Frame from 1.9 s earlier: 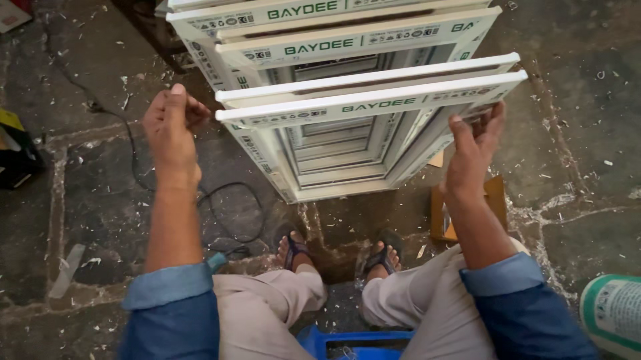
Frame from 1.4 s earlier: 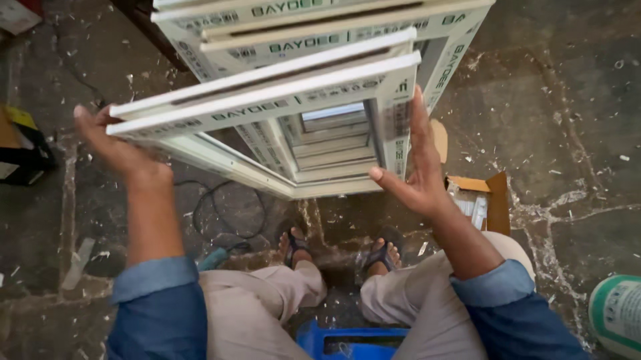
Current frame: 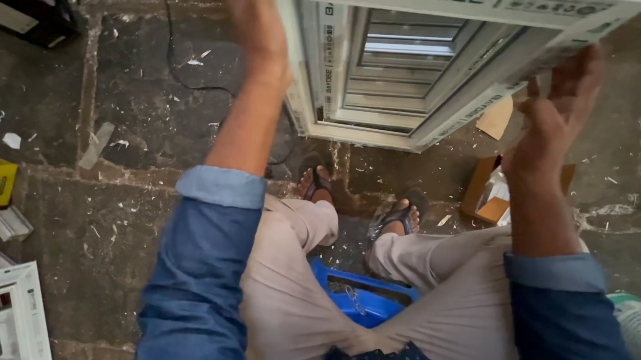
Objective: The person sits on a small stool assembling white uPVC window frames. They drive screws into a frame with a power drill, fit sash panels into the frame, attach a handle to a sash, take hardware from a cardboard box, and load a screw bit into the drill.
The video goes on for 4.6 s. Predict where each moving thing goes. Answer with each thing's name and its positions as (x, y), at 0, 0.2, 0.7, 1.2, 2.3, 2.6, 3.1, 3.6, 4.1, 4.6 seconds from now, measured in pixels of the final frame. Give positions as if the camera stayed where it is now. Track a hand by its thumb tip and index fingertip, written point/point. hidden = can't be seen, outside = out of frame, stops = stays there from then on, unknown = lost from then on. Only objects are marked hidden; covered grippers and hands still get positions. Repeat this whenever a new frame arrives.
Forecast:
white uPVC window sash: (411, 60) (421, 60) (454, 66) (457, 70) (459, 48) (463, 52) (457, 69) (462, 60) (473, 60) (463, 54)
left hand: outside outside (344, 5)/outside (342, 1)/outside outside outside outside outside outside outside
right hand: (531, 108)/(593, 48) (550, 108)/(617, 50) (628, 106)/(634, 65) (618, 117)/(636, 78) (600, 88)/outside outside (607, 84)/outside (603, 56)/outside (635, 41)/outside (620, 44)/outside

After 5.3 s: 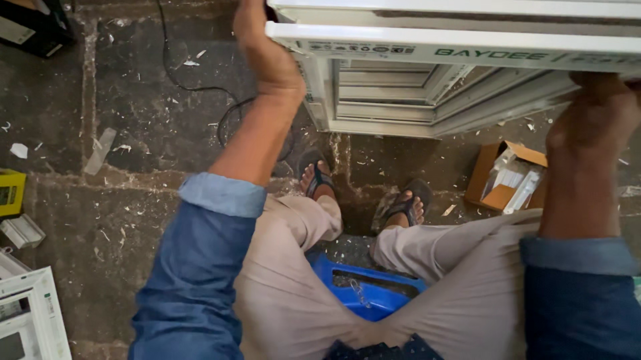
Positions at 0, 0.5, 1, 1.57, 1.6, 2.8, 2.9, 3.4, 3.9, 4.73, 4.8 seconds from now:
white uPVC window sash: (421, 80) (420, 98) (424, 91) (425, 97) (424, 98) (415, 119) (413, 121) (429, 112) (454, 114) (463, 130) (463, 132)
white uPVC window sash: (421, 45) (422, 67) (426, 66) (428, 61) (427, 62) (415, 93) (414, 94) (435, 71) (467, 72) (478, 87) (478, 90)
left hand: outside (245, 15)/(266, 19) unknown
right hand: (585, 76)/(607, 61) (586, 88)/(613, 67) (604, 88)/(626, 71) outside/(637, 51) outside/(640, 52) (626, 120)/(604, 80) (628, 118)/(604, 80) outside/(627, 70) outside (493, 144)/(559, 105) (493, 146)/(557, 108)

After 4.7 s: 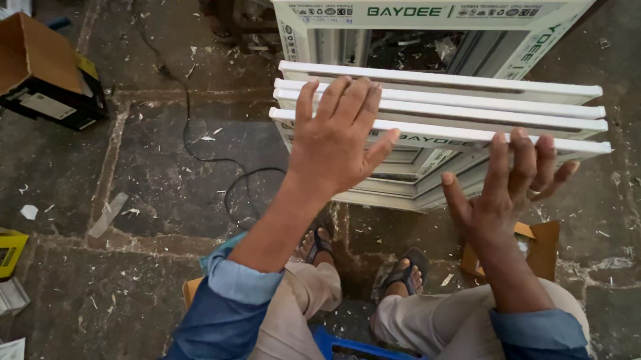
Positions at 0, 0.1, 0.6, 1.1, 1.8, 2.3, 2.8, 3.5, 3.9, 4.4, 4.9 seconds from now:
white uPVC window sash: (411, 160) (410, 162) (388, 176) (390, 179) (383, 187) (384, 191) (330, 201) (249, 202) (246, 201) (198, 151) (163, 144)
white uPVC window sash: (416, 118) (415, 120) (394, 134) (395, 136) (389, 145) (387, 147) (341, 167) (263, 180) (260, 180) (211, 136) (178, 139)
white uPVC window sash: hidden hidden hidden hidden (30, 156) (30, 156) (30, 156) outside outside outside outside
left hand: (392, 131)/(370, 89) (394, 135)/(368, 90) (383, 153)/(342, 110) (383, 157)/(351, 108) (378, 170)/(341, 113) (256, 111)/(263, 108) (153, 107)/(152, 101) (166, 198)/(146, 184) (185, 246)/(171, 236) (161, 241)/(147, 232) (189, 237)/(160, 224)
right hand: (446, 178)/(498, 138) (446, 180)/(496, 141) (424, 189)/(479, 149) (427, 192)/(481, 155) (446, 201)/(505, 168) (563, 186)/(549, 144) (426, 202)/(491, 152) (251, 142)/(325, 88) (243, 129)/(309, 77) (257, 177)/(274, 111) (285, 291)/(281, 252)

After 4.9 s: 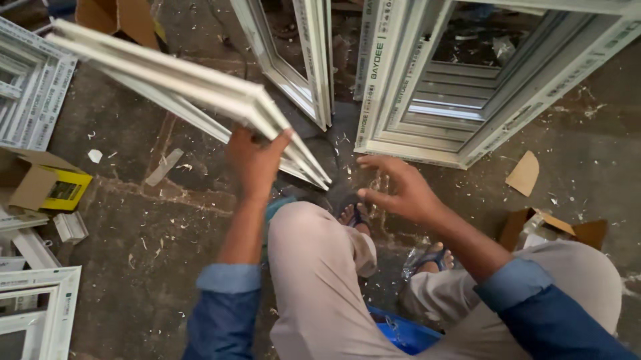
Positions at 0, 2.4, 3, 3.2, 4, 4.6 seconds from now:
white uPVC window sash: (205, 110) (572, 100) (523, 186) (522, 178) (526, 181) (490, 187)
white uPVC window sash: (471, 70) (471, 70) (472, 152) (485, 136) (488, 122) (483, 119)
left hand: (289, 135)/(265, 122) (481, 90)/(458, 29) (460, 194)/(443, 139) (469, 187)/(439, 120) (492, 149)/(463, 83) (476, 192)/(433, 156)
right hand: (366, 193)/(365, 160) outside/(640, 131) outside outside (617, 148)/(626, 131) (578, 155)/(590, 125)

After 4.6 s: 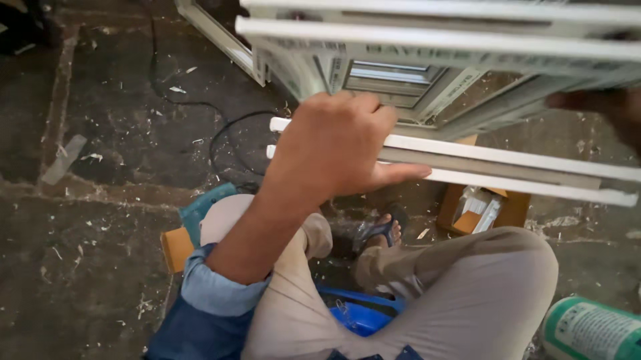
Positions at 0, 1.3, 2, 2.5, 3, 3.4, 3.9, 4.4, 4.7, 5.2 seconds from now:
white uPVC window sash: (441, 162) (407, 153) (392, 136) (396, 143) (387, 143) (369, 120) (369, 94) (369, 80) (371, 80) (362, 84)
white uPVC window sash: (431, 70) (370, 125) (384, 88) (405, 73) (401, 80) (406, 74) (382, 82) stops
left hand: (425, 172)/(372, 126) (402, 146)/(339, 112) (380, 156)/(355, 110) (377, 156)/(357, 116) (373, 160)/(350, 121) (367, 133)/(361, 77) unknown
right hand: (530, 111)/(544, 75) (480, 147)/(479, 122) (494, 118)/(498, 88) (444, 67)/(448, 19) (414, 68)/(421, 25) (430, 67)/(440, 31) (527, 99)/(537, 79) (491, 93)/(506, 75) (470, 84)/(485, 75) (455, 78)/(469, 68)

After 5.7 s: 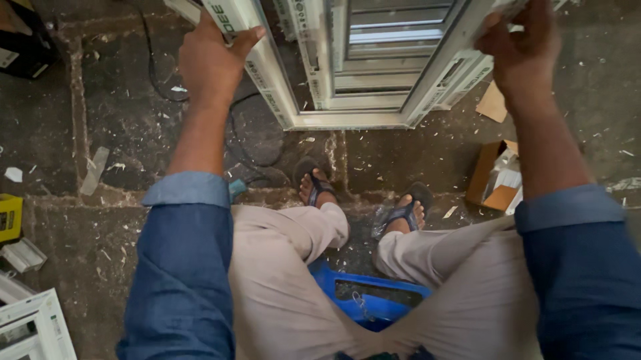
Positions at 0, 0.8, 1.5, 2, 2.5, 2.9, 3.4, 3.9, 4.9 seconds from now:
white uPVC window sash: (361, 40) (368, 16) (375, 35) (380, 43) stops
white window handle in plastic wrap: hidden hidden hidden hidden (538, 188) (539, 177) (601, 131) (403, 68) (398, 64)
left hand: (261, 35)/(225, 10) (264, 25)/(228, 26) (267, 19)/(238, 14) outside unknown
right hand: (492, 18)/outside (506, 9)/(518, 4) (517, 6)/outside (555, 65)/(552, 53) (526, 232)/(526, 232) (509, 189)/(537, 175) (582, 164)/(591, 141) (436, 92)/(415, 77) (422, 119)/(475, 111)

